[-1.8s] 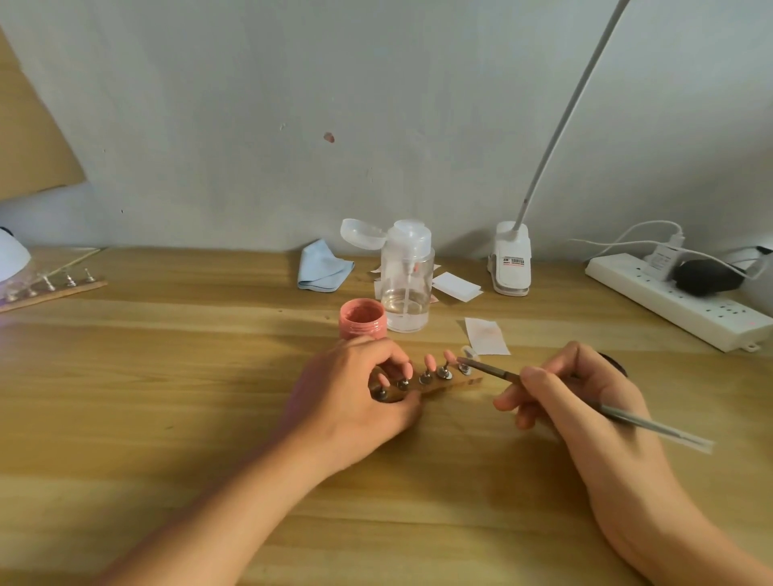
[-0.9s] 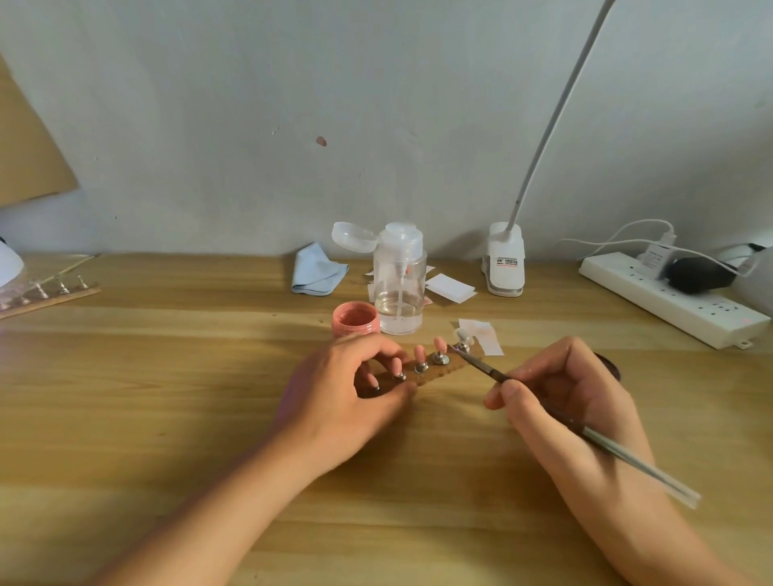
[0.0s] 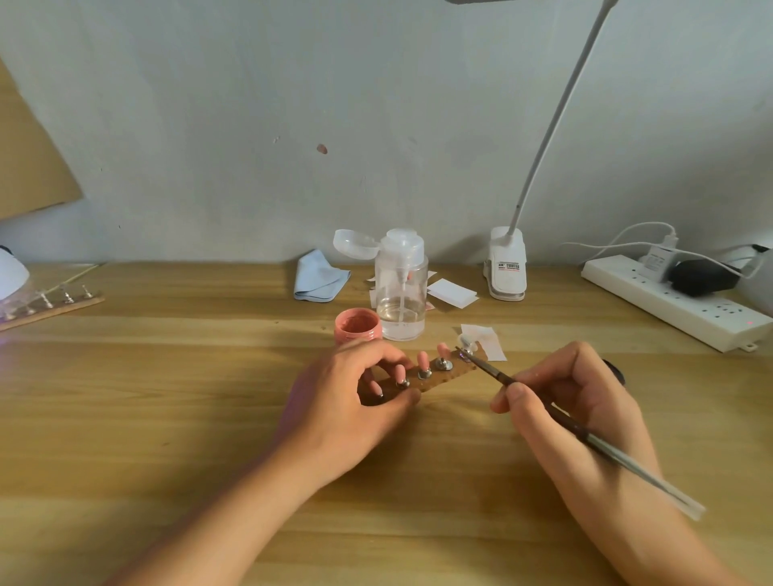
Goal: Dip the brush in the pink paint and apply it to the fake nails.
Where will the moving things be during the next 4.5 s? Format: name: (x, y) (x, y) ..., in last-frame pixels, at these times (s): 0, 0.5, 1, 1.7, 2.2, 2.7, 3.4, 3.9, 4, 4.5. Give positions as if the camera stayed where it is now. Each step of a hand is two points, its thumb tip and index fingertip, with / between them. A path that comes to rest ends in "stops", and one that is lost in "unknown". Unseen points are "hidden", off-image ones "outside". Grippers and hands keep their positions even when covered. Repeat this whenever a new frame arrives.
thin nail brush with brown and clear handle: (577, 431) (579, 435) (573, 471) (565, 469) (570, 466) (568, 460) (564, 459) (562, 463) (569, 464) (569, 467)
left hand: (419, 393)/(414, 372) (422, 392)/(414, 372) (424, 384)/(418, 362) (422, 390)/(423, 365) (423, 391)/(425, 366) (427, 393)/(429, 365) (429, 395)/(430, 370) stops
right hand: (508, 397)/(515, 399) (508, 399)/(518, 401) (510, 425)/(526, 415) (491, 420)/(512, 415) (503, 422)/(514, 412) (506, 418)/(514, 410) (501, 415)/(515, 402) (490, 417)/(515, 408) (498, 418)/(518, 403) (504, 420)/(517, 400)

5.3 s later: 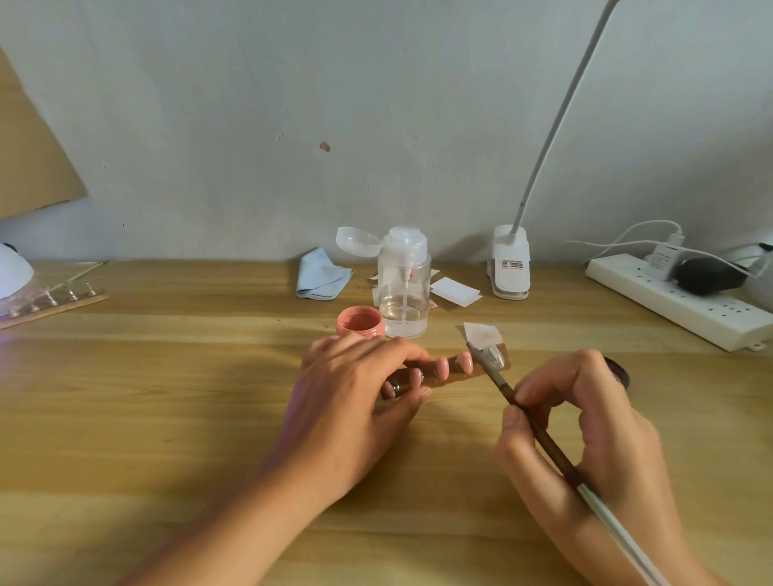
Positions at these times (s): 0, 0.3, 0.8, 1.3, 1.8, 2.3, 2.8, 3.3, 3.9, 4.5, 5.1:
thin nail brush with brown and clear handle: (571, 475) (576, 475) (566, 478) (571, 476) (564, 467) (562, 473) (555, 473) (551, 476) (559, 478) (560, 478) (572, 469)
right hand: (511, 424)/(521, 405) (515, 422)/(527, 405) (505, 424)/(516, 411) (506, 420)/(517, 409) (499, 418)/(508, 415) (497, 425)/(505, 416) (495, 423)/(501, 410) (493, 429)/(498, 411) (499, 428)/(503, 413) (498, 426)/(504, 413) (502, 420)/(509, 414)

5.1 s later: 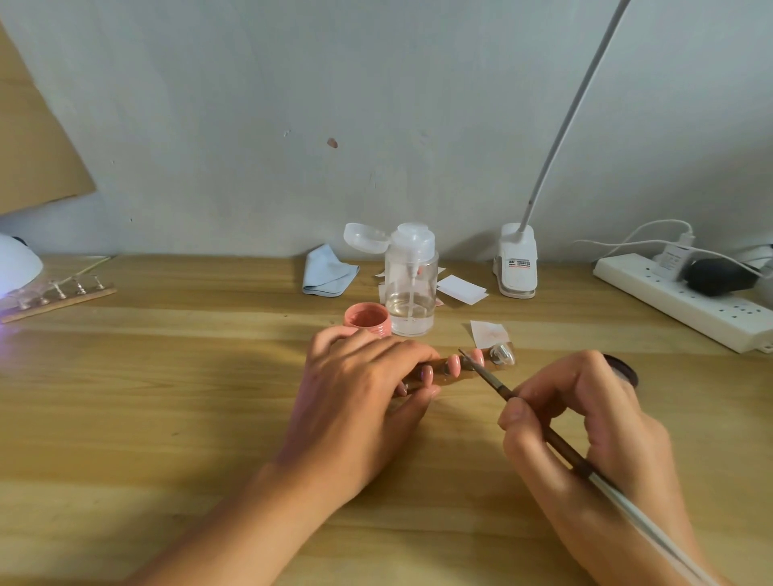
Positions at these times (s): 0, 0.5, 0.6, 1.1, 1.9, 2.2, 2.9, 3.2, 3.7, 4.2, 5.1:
thin nail brush with brown and clear handle: (583, 468) (576, 462) (576, 461) (555, 477) (563, 474) (551, 477) (584, 468) (575, 438) (505, 287) (408, 286) (581, 403)
wooden stand with five fake nails: (446, 369) (446, 369) (446, 369) (446, 368) (447, 369) (448, 369) (445, 378) (431, 392) (391, 405) (391, 402) (392, 391)
left hand: (437, 387)/(439, 365) (441, 388)/(439, 364) (441, 388)/(439, 365) (437, 383)/(439, 364) (442, 386)/(439, 365) (437, 379)/(438, 364) (441, 400)/(434, 384) (429, 404)/(418, 384) (379, 424)/(375, 396) (389, 419)/(392, 389) (398, 404)/(398, 387)
right hand: (513, 418)/(519, 412) (501, 416)/(515, 414) (504, 410)/(516, 410) (492, 423)/(502, 426) (494, 419)/(503, 424) (488, 427)/(493, 418) (513, 422)/(527, 403) (503, 400)/(504, 383) (465, 287)/(473, 292) (383, 302)/(386, 312) (504, 377)/(502, 376)

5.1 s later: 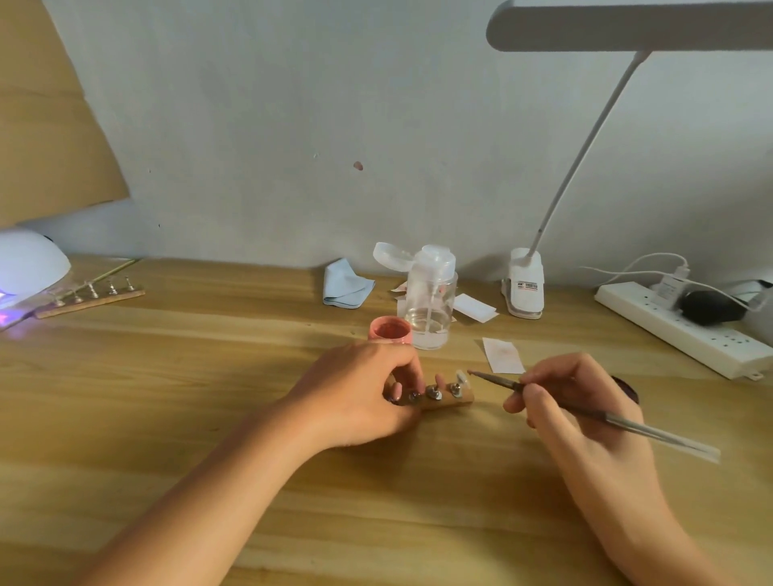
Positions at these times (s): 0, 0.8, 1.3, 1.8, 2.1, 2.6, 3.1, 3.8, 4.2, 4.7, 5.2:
thin nail brush with brown and clear handle: (592, 414) (597, 414) (597, 424) (572, 438) (574, 444) (567, 434) (581, 430) (596, 404) (606, 407) (634, 436) (614, 428)
wooden stand with five fake nails: (415, 399) (416, 399) (417, 399) (418, 400) (419, 401) (419, 401) (419, 399) (411, 387) (418, 383) (426, 380) (426, 380)
left hand: (421, 411)/(422, 395) (421, 412)/(424, 395) (420, 413)/(425, 394) (424, 408)/(427, 395) (427, 406)/(429, 392) (426, 402)/(429, 389) (429, 403)/(429, 385) (410, 382)/(426, 372) (413, 390)/(430, 382) (418, 380)/(436, 371) (415, 378)/(432, 374)
right hand: (522, 389)/(521, 388) (528, 398)/(527, 405) (527, 406)/(524, 402) (502, 416)/(504, 409) (503, 422)/(506, 413) (502, 412)/(507, 410) (513, 388)/(512, 384) (533, 381)/(541, 398) (538, 381)/(543, 395) (548, 401)/(548, 408) (525, 390)/(539, 409)

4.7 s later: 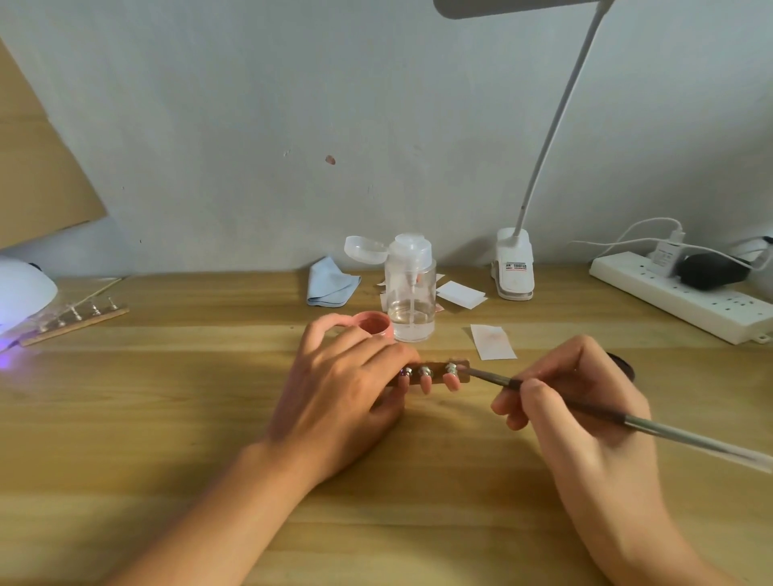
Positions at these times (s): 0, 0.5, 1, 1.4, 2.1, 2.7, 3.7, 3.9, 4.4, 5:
thin nail brush with brown and clear handle: (616, 417) (597, 410) (589, 409) (597, 408) (603, 409) (583, 420) (587, 418) (603, 421) (576, 461) (590, 457)
right hand: (525, 387)/(526, 394) (504, 377)/(517, 396) (502, 373)/(515, 396) (510, 376)/(521, 396) (508, 378)/(526, 400) (502, 397)/(505, 397) (503, 394)/(515, 397) (514, 388)/(519, 391) (488, 417)/(496, 406) (502, 396)/(504, 383)

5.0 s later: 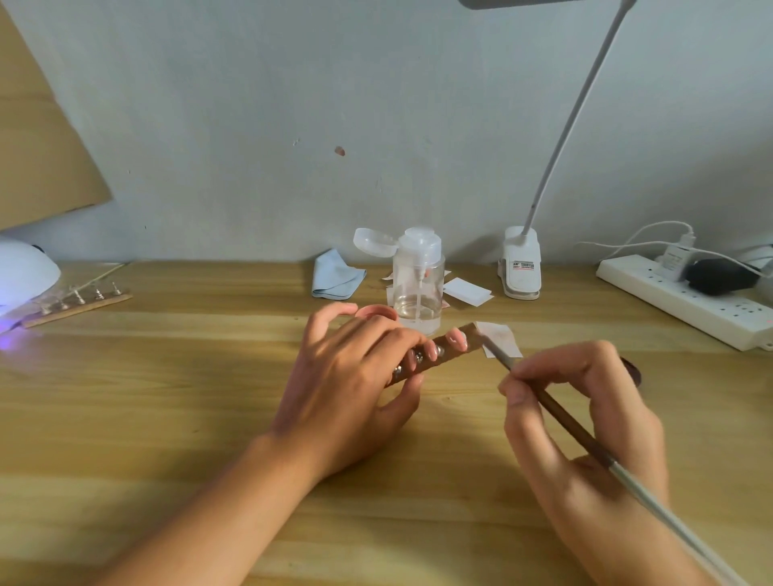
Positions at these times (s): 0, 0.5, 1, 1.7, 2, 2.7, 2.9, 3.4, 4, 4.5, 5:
thin nail brush with brown and clear handle: (603, 455) (602, 452) (598, 445) (603, 450) (596, 443) (573, 455) (575, 456) (608, 393) (572, 378) (573, 379) (588, 381)
wooden stand with five fake nails: (414, 360) (415, 362) (416, 360) (410, 370) (409, 371) (411, 373) (411, 373) (408, 381) (406, 390) stops
left hand: (416, 373)/(421, 350) (417, 376)/(422, 354) (414, 377)/(423, 355) (409, 387)/(426, 364) (405, 390)/(422, 368) (407, 393)/(426, 374) (406, 393)/(427, 373) (421, 397)/(411, 377) stops
right hand: (514, 392)/(516, 379) (514, 401)/(524, 390) (514, 392)/(523, 378) (509, 407)/(518, 402) (503, 402)/(517, 397) (503, 411)/(505, 395) (503, 414)/(505, 395) (523, 363)/(535, 380) (504, 354)/(511, 372) (507, 352)/(514, 374) (515, 355)/(523, 375)

